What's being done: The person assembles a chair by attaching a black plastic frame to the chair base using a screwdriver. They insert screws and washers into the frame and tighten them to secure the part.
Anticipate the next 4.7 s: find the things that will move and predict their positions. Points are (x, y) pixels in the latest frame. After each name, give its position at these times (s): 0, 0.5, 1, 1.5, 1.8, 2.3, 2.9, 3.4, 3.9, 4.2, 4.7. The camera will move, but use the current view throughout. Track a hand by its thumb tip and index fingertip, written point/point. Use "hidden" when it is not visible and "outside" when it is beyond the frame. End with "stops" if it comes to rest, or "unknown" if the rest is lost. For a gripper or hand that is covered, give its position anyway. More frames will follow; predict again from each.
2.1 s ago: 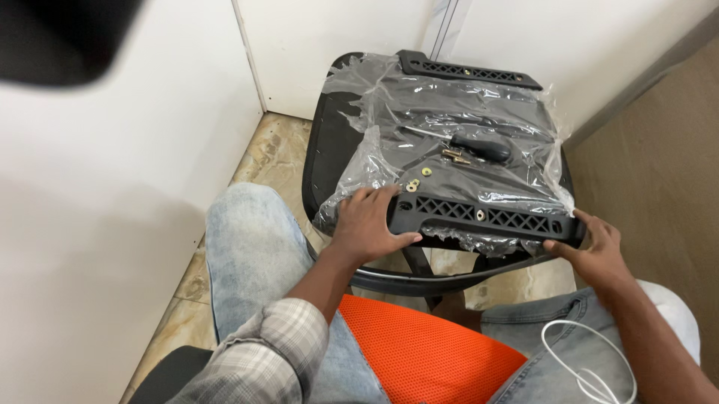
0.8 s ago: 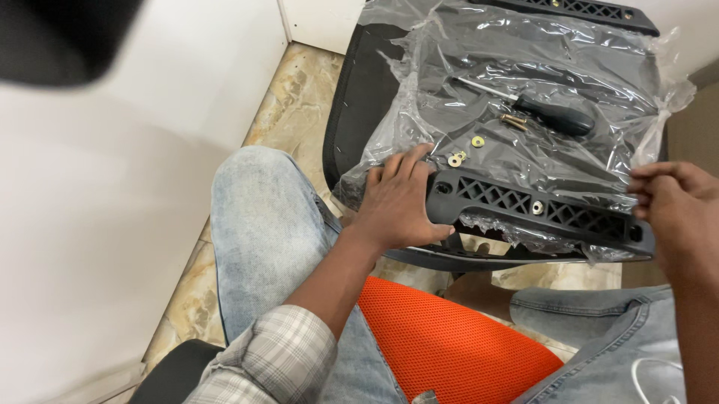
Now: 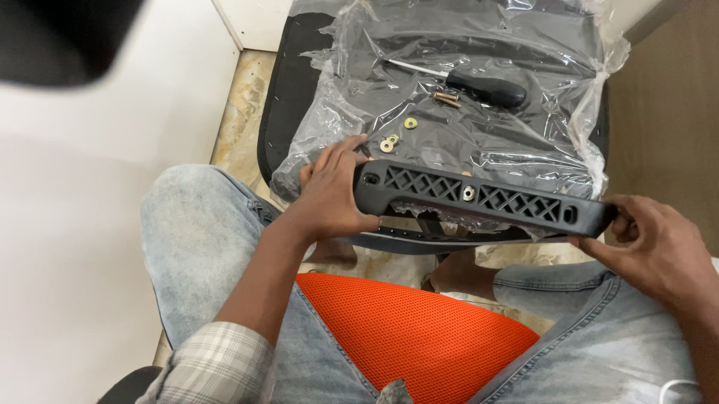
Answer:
black plastic armrest frame: (472, 198) (475, 199) (481, 206) (478, 192) (479, 188) (480, 183) (481, 181) (485, 180) stops
left hand: (372, 226)/(365, 163) (372, 233)/(361, 166) (380, 244)/(371, 171) (383, 227)/(371, 157) (388, 221)/(370, 151) (395, 215)/(371, 144) (376, 218)/(369, 149) (383, 218)/(370, 149) (383, 210)/(372, 151) (387, 211)/(373, 153) (384, 206)/(358, 161)
right hand: (576, 247)/(609, 207) (584, 242)/(616, 201) (592, 243)/(617, 206) (585, 235)/(612, 201) (588, 229)/(612, 197) (584, 219)/(602, 194) (589, 218)/(614, 184) (593, 215)/(613, 181) (590, 216)/(618, 181) (589, 216)/(620, 184) (588, 219)/(617, 188)

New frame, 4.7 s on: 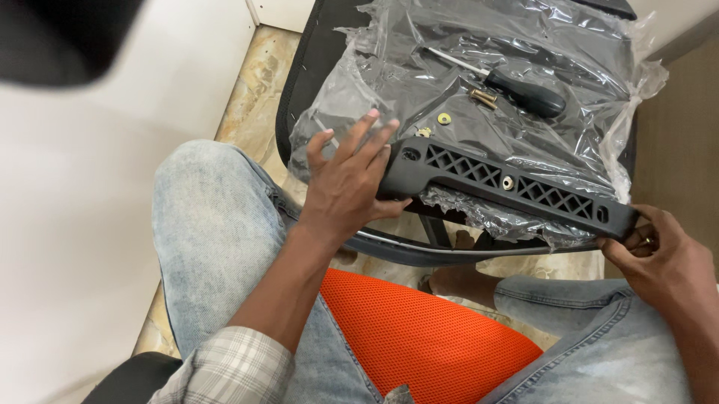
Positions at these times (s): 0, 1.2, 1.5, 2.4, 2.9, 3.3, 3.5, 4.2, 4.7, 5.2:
black plastic armrest frame: (510, 187) (474, 187) (490, 199) (495, 205) (492, 198) (489, 198) (488, 199) (467, 205) stops
plastic-wrapped chair seat: (474, 90) (474, 90) (474, 90) (474, 90) (474, 90) (474, 90) (474, 90) (474, 90) (478, 84) (463, 102)
brass screw: hidden (484, 129) (441, 149) (450, 146) (451, 138) (448, 145) (448, 145) (490, 144) (458, 249) hidden
left hand: (404, 208)/(384, 158) (401, 206)/(381, 144) (400, 206)/(382, 145) (378, 207)/(378, 147) (388, 201)/(375, 154) (403, 211)/(390, 144) (397, 204)/(387, 144) (364, 137)/(331, 110) (334, 124)/(285, 129) (345, 129)/(300, 139)
right hand: (604, 244)/(638, 217) (507, 122)/(499, 129) (446, 133)/(459, 136) (456, 128)/(471, 135) (453, 118)/(470, 125) (451, 128)/(465, 136) (449, 128)/(464, 133) (492, 134)/(475, 131) (441, 220)/(423, 232) (401, 230)/(393, 244)

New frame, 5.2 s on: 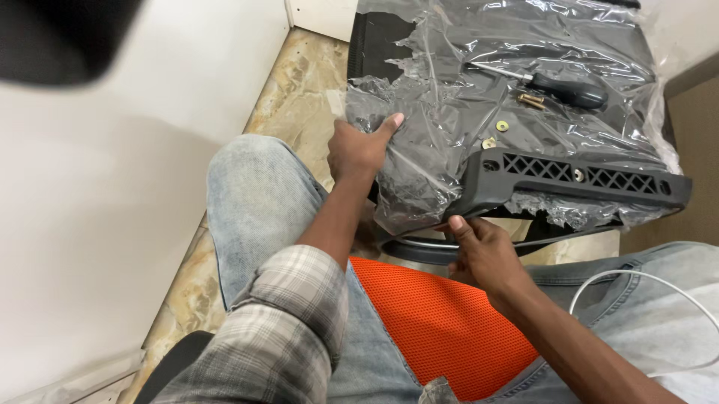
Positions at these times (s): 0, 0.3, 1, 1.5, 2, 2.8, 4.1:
black plastic armrest frame: (573, 180) (583, 167) (578, 182) (568, 178) (566, 174) (559, 172) (563, 159)
plastic-wrapped chair seat: (508, 99) (512, 88) (512, 93) (495, 90) stops
left hand: (401, 118)/(350, 127) (400, 120)/(351, 127) (408, 128)/(354, 79) (498, 228)/(477, 138) (476, 216)/(464, 145) (472, 213)/(460, 144) (472, 219)/(476, 131)
right hand: (454, 216)/(439, 232) (452, 213)/(441, 230) (469, 214)/(462, 226) (454, 221)/(455, 229) (644, 209)/(648, 215) (619, 194)/(624, 190) (485, 172)/(481, 161)

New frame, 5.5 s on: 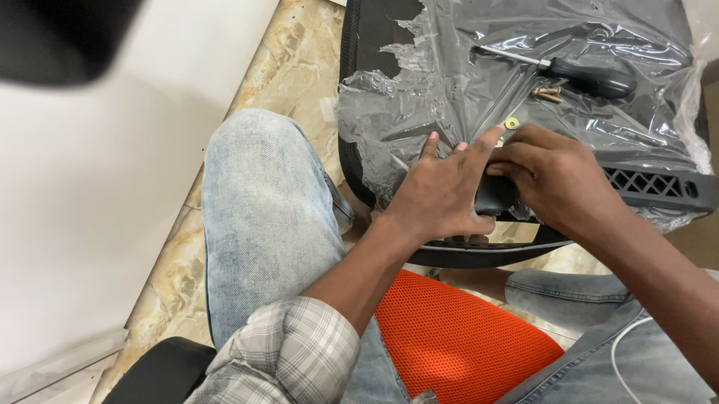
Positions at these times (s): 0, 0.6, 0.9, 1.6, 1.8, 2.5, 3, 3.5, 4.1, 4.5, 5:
black plastic armrest frame: (624, 186) (616, 181) (638, 188) (629, 192) (649, 191) (605, 193) (603, 196) (598, 196) (594, 192) stops
black-handled screwdriver: (562, 68) (562, 68) (562, 68) (562, 68) (562, 68) outside (708, 191) (647, 207) (643, 182) (636, 184) (630, 169)
left hand: (486, 224)/(493, 124) (487, 220)/(492, 121) (488, 221)/(489, 122) (483, 229)/(480, 129) (484, 227)/(477, 128) (487, 233)/(476, 152) (485, 234)/(479, 161) (481, 234)/(480, 160) (481, 232)/(483, 160) stops
right hand: (504, 171)/(494, 158) (509, 165)/(499, 157) (510, 169)/(493, 157) (497, 170)/(491, 161) (520, 139)/(519, 124) outside outside outside outside outside (710, 107)/(705, 59)

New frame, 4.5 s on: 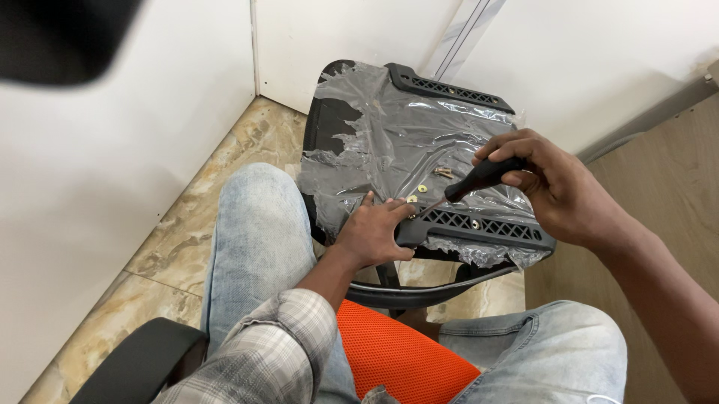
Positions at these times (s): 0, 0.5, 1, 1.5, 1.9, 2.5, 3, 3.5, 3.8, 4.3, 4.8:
left hand: (408, 256)/(410, 207) (409, 256)/(411, 208) (407, 257)/(411, 208) (408, 256)/(411, 207) (410, 255)/(411, 205) (408, 256)/(407, 205) (407, 255)/(409, 204) (407, 254)/(408, 204) (405, 252)/(402, 196) stops
right hand: (504, 175)/(494, 157) (494, 167)/(490, 148) (484, 191)/(475, 165) (489, 192)/(479, 169) (476, 185)/(480, 157) (477, 170)/(484, 156) (490, 163)/(495, 156) (462, 157)/(468, 131) (479, 168)/(509, 180) (479, 164)/(499, 153) (485, 166)/(508, 184)

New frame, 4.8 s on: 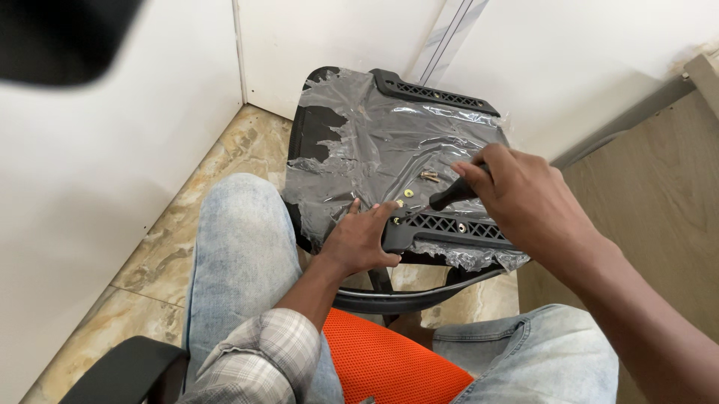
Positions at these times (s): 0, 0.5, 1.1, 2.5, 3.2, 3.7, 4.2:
right hand: (471, 175)/(495, 191) (448, 181)/(472, 183) (442, 201)/(442, 160) (462, 185)/(479, 172) (465, 201)/(472, 181) (457, 202)/(461, 178) (468, 187)/(486, 173)

